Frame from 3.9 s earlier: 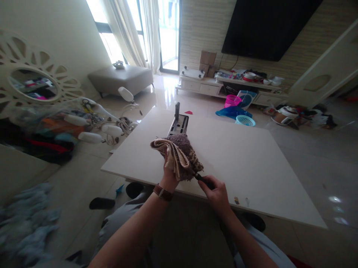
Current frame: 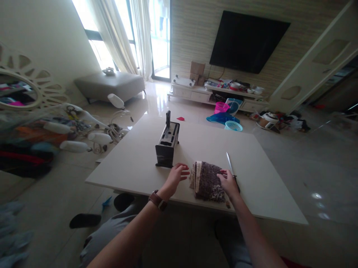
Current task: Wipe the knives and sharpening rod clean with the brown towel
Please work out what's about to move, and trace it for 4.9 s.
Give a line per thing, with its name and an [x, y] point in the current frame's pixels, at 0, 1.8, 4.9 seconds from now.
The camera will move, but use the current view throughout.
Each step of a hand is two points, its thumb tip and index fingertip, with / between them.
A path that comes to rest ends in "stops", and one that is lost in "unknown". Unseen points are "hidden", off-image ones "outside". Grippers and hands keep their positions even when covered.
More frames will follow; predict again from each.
brown patterned towel: [208, 181] [217, 185] hidden
steel cleaver with dark handle: [168, 124] [198, 106] [204, 157]
left hand: [186, 167]/[186, 167] [193, 77]/[189, 80] [198, 166]/[193, 173]
right hand: [218, 174]/[220, 172] [233, 169]/[231, 171] unknown

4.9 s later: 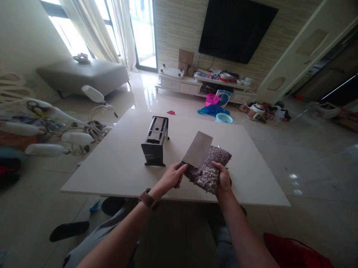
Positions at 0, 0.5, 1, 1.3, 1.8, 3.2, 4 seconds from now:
brown patterned towel: hidden [219, 158] [211, 161] [205, 161] [209, 161] [230, 157] hidden
steel cleaver with dark handle: [195, 154] [191, 149] [196, 155] [194, 152] [195, 157] [204, 165] [205, 163]
left hand: [189, 165]/[184, 172] [185, 160]/[182, 169] [193, 169]/[188, 175] [191, 166]/[187, 173] [191, 170]/[186, 176] [197, 177]/[190, 183] [197, 175]/[191, 180]

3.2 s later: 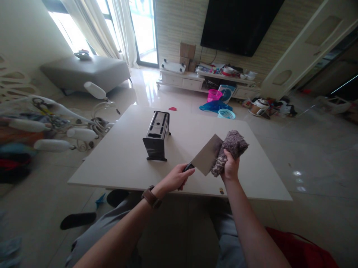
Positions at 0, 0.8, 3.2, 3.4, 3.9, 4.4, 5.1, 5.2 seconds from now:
brown patterned towel: [230, 150] hidden hidden [215, 155] [221, 154] [204, 159] [192, 152] [194, 150]
steel cleaver with dark handle: [204, 158] [205, 156] [192, 148] [193, 152] [199, 157] [191, 151] [182, 139] [183, 139]
left hand: [197, 169]/[190, 175] [196, 167]/[191, 173] [186, 160]/[183, 168] [189, 162]/[185, 170] [193, 168]/[187, 176] [188, 162]/[185, 170] [180, 156]/[180, 165] [179, 156]/[179, 164]

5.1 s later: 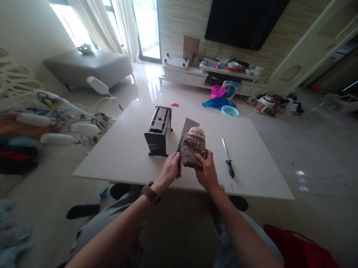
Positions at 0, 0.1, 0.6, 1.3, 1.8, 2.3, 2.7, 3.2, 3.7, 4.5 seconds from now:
brown patterned towel: [194, 147] [195, 146] [208, 147] [223, 151] [210, 153] [223, 151] [211, 153] [215, 145] [213, 154] [217, 153]
steel cleaver with dark handle: [184, 135] [185, 135] [189, 141] [201, 146] [197, 147] [203, 153] [198, 150] [197, 146] [201, 146] [201, 155]
left hand: [181, 151]/[181, 160] [180, 151]/[180, 160] [180, 152]/[182, 160] [195, 164]/[191, 166] [194, 167]/[192, 165] [196, 173]/[194, 173] [194, 172]/[193, 170] [200, 169]/[195, 168] [195, 174]/[194, 171] [198, 179]/[197, 176]
right hand: [198, 165]/[194, 150] [200, 164]/[195, 150] [206, 157]/[207, 148] [224, 153]/[218, 149] [204, 157]/[209, 151] [217, 153]/[224, 146] [206, 157]/[212, 150] [212, 154]/[214, 147] [213, 148]/[205, 146] [218, 149]/[215, 147]

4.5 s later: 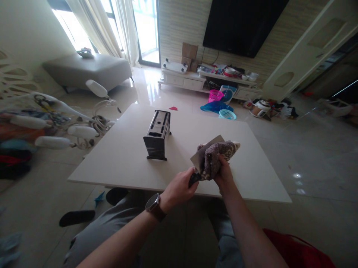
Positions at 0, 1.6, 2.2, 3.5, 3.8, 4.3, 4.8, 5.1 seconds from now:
brown patterned towel: [215, 157] [223, 161] [217, 165] [212, 161] [200, 163] [213, 160] [204, 164] [212, 161]
steel cleaver with dark handle: [200, 159] [188, 160] [186, 164] [194, 146] [196, 145] [202, 149] [204, 143] [202, 149]
left hand: [197, 183]/[196, 180] [172, 169]/[172, 167] [170, 171]/[168, 170] [183, 158]/[177, 165] [188, 162]/[181, 169] [192, 163]/[185, 170] stops
right hand: [216, 153]/[214, 150] [222, 157]/[222, 153] [216, 161]/[215, 157] [220, 151]/[213, 147] [204, 160]/[201, 155] [212, 158]/[213, 153] [204, 160]/[207, 155] [212, 156]/[214, 151]

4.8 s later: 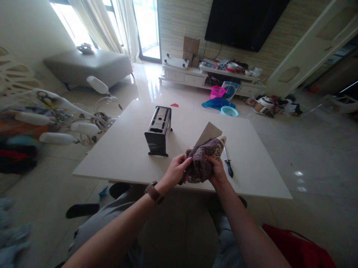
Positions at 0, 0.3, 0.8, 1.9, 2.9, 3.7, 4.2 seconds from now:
brown patterned towel: [204, 159] [213, 157] [199, 161] [202, 160] [218, 155] [218, 154] [228, 152]
steel cleaver with dark handle: [204, 138] [203, 144] [201, 138] [203, 139] [200, 156] [198, 154] [198, 165]
left hand: [193, 158]/[187, 164] [193, 158]/[187, 164] [190, 160]/[184, 165] [190, 160]/[185, 165] [189, 163]/[183, 167] [187, 161]/[181, 166] [190, 166]/[184, 169]
right hand: [205, 155]/[207, 151] [213, 152]/[214, 146] [199, 158]/[199, 153] [202, 157]/[203, 152] [213, 153]/[214, 148] [215, 151]/[215, 148] [225, 151]/[225, 147]

